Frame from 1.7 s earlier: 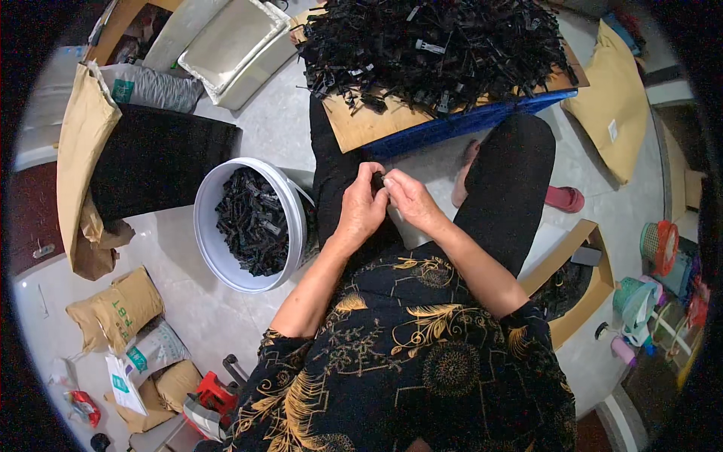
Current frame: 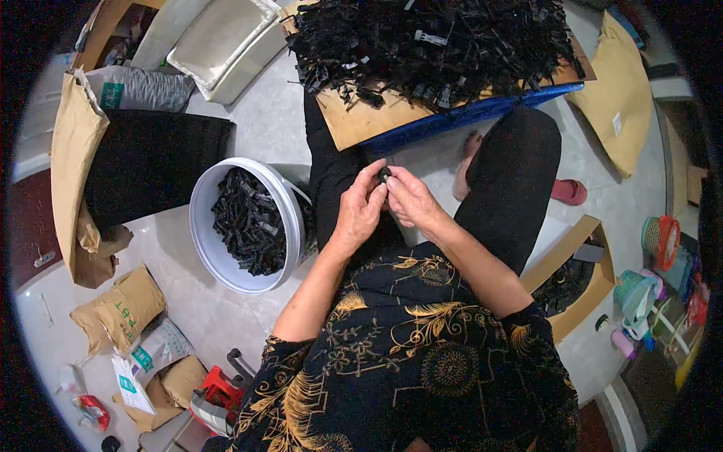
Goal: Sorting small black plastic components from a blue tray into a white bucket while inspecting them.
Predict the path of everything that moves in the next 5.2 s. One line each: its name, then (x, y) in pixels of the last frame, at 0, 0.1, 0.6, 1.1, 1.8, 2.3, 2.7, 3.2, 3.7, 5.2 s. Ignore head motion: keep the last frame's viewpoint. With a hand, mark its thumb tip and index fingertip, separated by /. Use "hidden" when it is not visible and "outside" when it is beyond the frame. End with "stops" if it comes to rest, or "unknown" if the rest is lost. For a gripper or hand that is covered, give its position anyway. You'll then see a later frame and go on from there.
small metal blade tool: (386, 177) hidden hidden hidden hidden hidden (422, 156) (389, 182) (400, 170) (388, 180)
small black plastic part: (384, 175) (386, 173) (343, 191) hidden hidden hidden hidden hidden hidden hidden
small black plastic part: hidden hidden hidden hidden hidden (445, 40) (385, 179) (379, 186) (385, 172) (370, 174)
left hand: (385, 187)/(384, 164) (386, 185)/(386, 162) (339, 201)/(338, 179) (229, 225)/(215, 208) outside (428, 48)/(442, 29) (378, 185)/(386, 166) (393, 205)/(385, 174) (397, 185)/(391, 162) (372, 172)/(369, 155)
right hand: (392, 180)/(381, 173) (391, 179)/(382, 170) (374, 191)/(367, 191) (372, 191)/(368, 191) (379, 184)/(376, 183) (413, 159)/(405, 156) (414, 162)/(402, 167) (388, 188)/(388, 188) (402, 170)/(398, 180) (399, 172)/(390, 173)

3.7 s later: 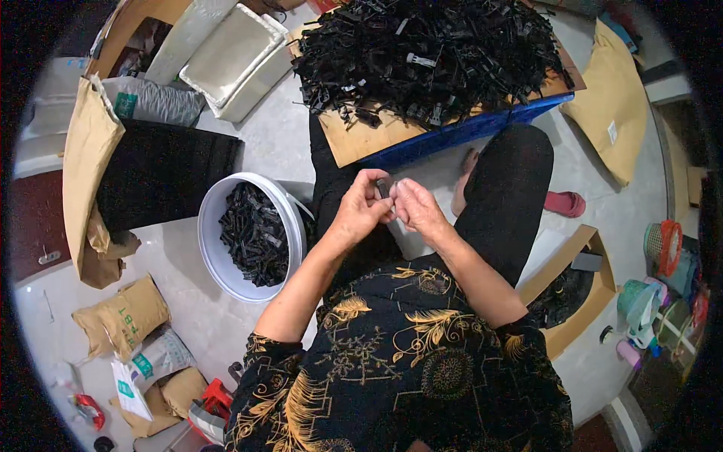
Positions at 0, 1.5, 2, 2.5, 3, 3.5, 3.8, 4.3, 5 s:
small metal blade tool: (395, 186) (384, 196) (399, 187) hidden hidden hidden hidden (385, 194) (387, 191)
small black plastic part: (382, 189) (366, 190) (385, 204) (381, 195) (381, 190) (348, 207) hidden hidden hidden
left hand: (393, 201)/(388, 179) (368, 188)/(366, 172) (383, 202)/(393, 184) (382, 205)/(386, 183) (380, 201)/(382, 179) (339, 215)/(343, 192) (250, 223)/(243, 205) (295, 88)/(284, 79) (306, 55)/(298, 53)
right hand: (398, 187)/(394, 197) (394, 189)/(386, 189) (391, 194)/(383, 192) (390, 187)/(381, 188) (387, 193)/(378, 188) (370, 206)/(361, 205) (382, 193)/(374, 198) stops

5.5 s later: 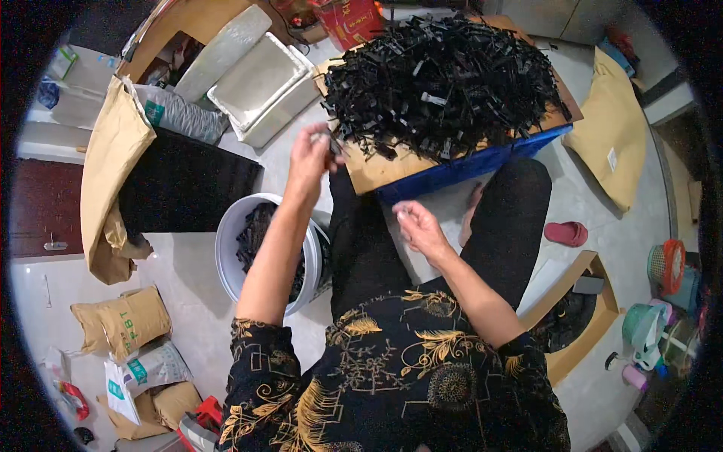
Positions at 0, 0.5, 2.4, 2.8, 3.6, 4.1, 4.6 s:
small metal blade tool: (402, 211) (406, 211) (393, 243) hidden hidden (422, 185) hidden
small black plastic part: (333, 144) (392, 228) (384, 239) (382, 245) (388, 230) (405, 201) (393, 170)
left hand: (326, 137)/(327, 130) (391, 218)/(392, 211) (394, 245)/(387, 231) (393, 251)/(384, 238) (385, 232)/(392, 209) (404, 215)/(409, 179) (392, 187)/(391, 153)
right hand: (399, 214)/(393, 211) (400, 218)/(399, 216) (394, 237)/(392, 243) (391, 247)/(393, 254) (405, 217)/(393, 213) (415, 199)/(402, 193) (408, 178)/(394, 159)

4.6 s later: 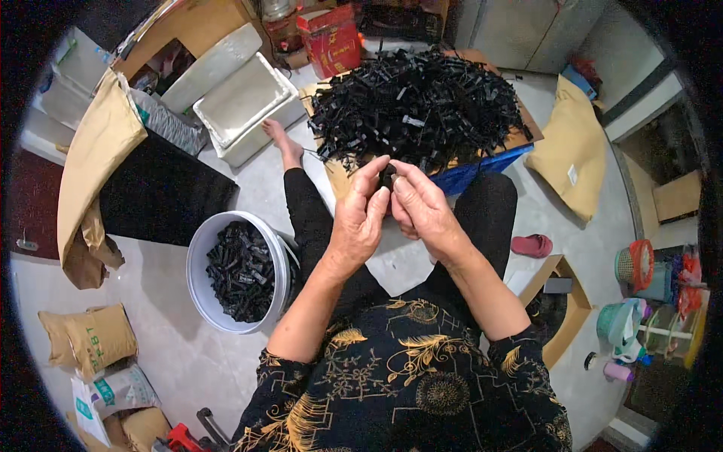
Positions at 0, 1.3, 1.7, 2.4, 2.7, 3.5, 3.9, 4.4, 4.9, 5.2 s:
small black plastic part: (386, 176) (385, 161) (297, 189) hidden hidden hidden hidden hidden hidden (277, 140)
small black plastic part: hidden hidden hidden hidden hidden hidden hidden hidden (313, 147) (293, 114)
left hand: (384, 190)/(385, 161) (385, 170)/(383, 144) (298, 202)/(293, 182) (324, 169)/(322, 166) (348, 169)/(340, 161) (330, 163)/(330, 168) (344, 173)/(344, 173) (352, 186)/(354, 185) (312, 146)/(315, 147) (282, 117)/(288, 116)
right hand: (400, 181)/(385, 168) (399, 165)/(384, 161) (426, 142)/(417, 137) (482, 114)/(476, 113) (489, 116)/(484, 117) (484, 111)/(479, 114) (483, 110)/(481, 113) (481, 110)/(477, 112) (484, 112)/(481, 112) (477, 114)/(471, 114)

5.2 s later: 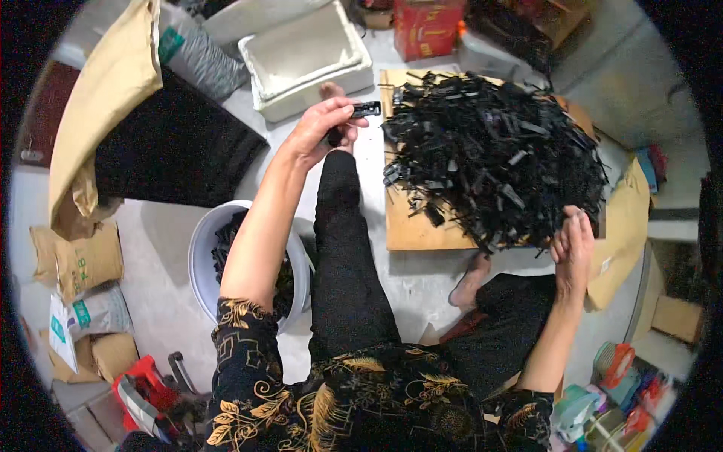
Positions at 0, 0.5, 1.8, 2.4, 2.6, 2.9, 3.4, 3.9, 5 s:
small metal blade tool: hidden hidden (472, 293) (471, 282) (482, 282) (480, 289) (485, 286) (490, 284) (476, 280)
small black plastic part: (365, 110) (372, 201) (463, 277) (464, 267) (463, 266) (470, 282) (471, 283) (469, 272) (467, 276)
left hand: (350, 109)/(358, 108) (365, 200)/(365, 192) (467, 272)/(463, 247) (476, 281)/(471, 249) (478, 282)/(473, 252) (477, 295)/(480, 275) (466, 291)/(481, 278) (473, 279)/(481, 250) (461, 288)/(474, 262)
right hand: (574, 215)/(567, 209) (583, 227)/(576, 222) (470, 298)/(461, 296) (476, 290)/(473, 277) (488, 291)/(487, 277) (486, 297)/(479, 290) (474, 291)/(473, 288) (494, 292)/(489, 278) (485, 286)/(471, 264)

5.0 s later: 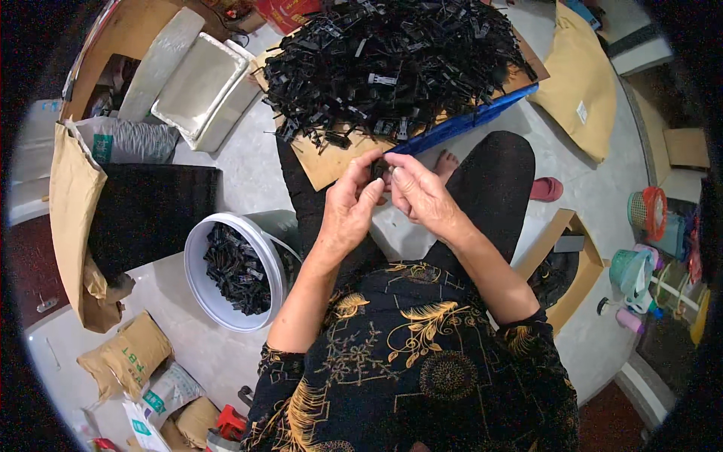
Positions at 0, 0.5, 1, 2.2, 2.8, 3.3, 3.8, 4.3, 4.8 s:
small metal blade tool: (391, 169) (377, 176) hidden (399, 63) (415, 119) (391, 130) (401, 133) (410, 137) (429, 127)
small black plastic part: hidden hidden hidden (381, 97) (396, 123) (387, 126) (382, 128) (379, 127) (405, 148)
left hand: (380, 184)/(380, 155) (374, 185)/(373, 156) (382, 174)/(387, 146) (403, 112)/(359, 63) (404, 138)/(396, 106) (391, 142)/(389, 111) (382, 136)/(384, 107) (383, 138)/(371, 106) (400, 153)/(400, 124)
right hand: (398, 170)/(382, 159) (381, 179)/(370, 164) (389, 166)/(376, 152) (395, 71)/(399, 84) (419, 117)/(403, 119) (395, 130)/(382, 118) (389, 125)/(376, 112) (415, 140)/(407, 130) (420, 137)/(414, 138)

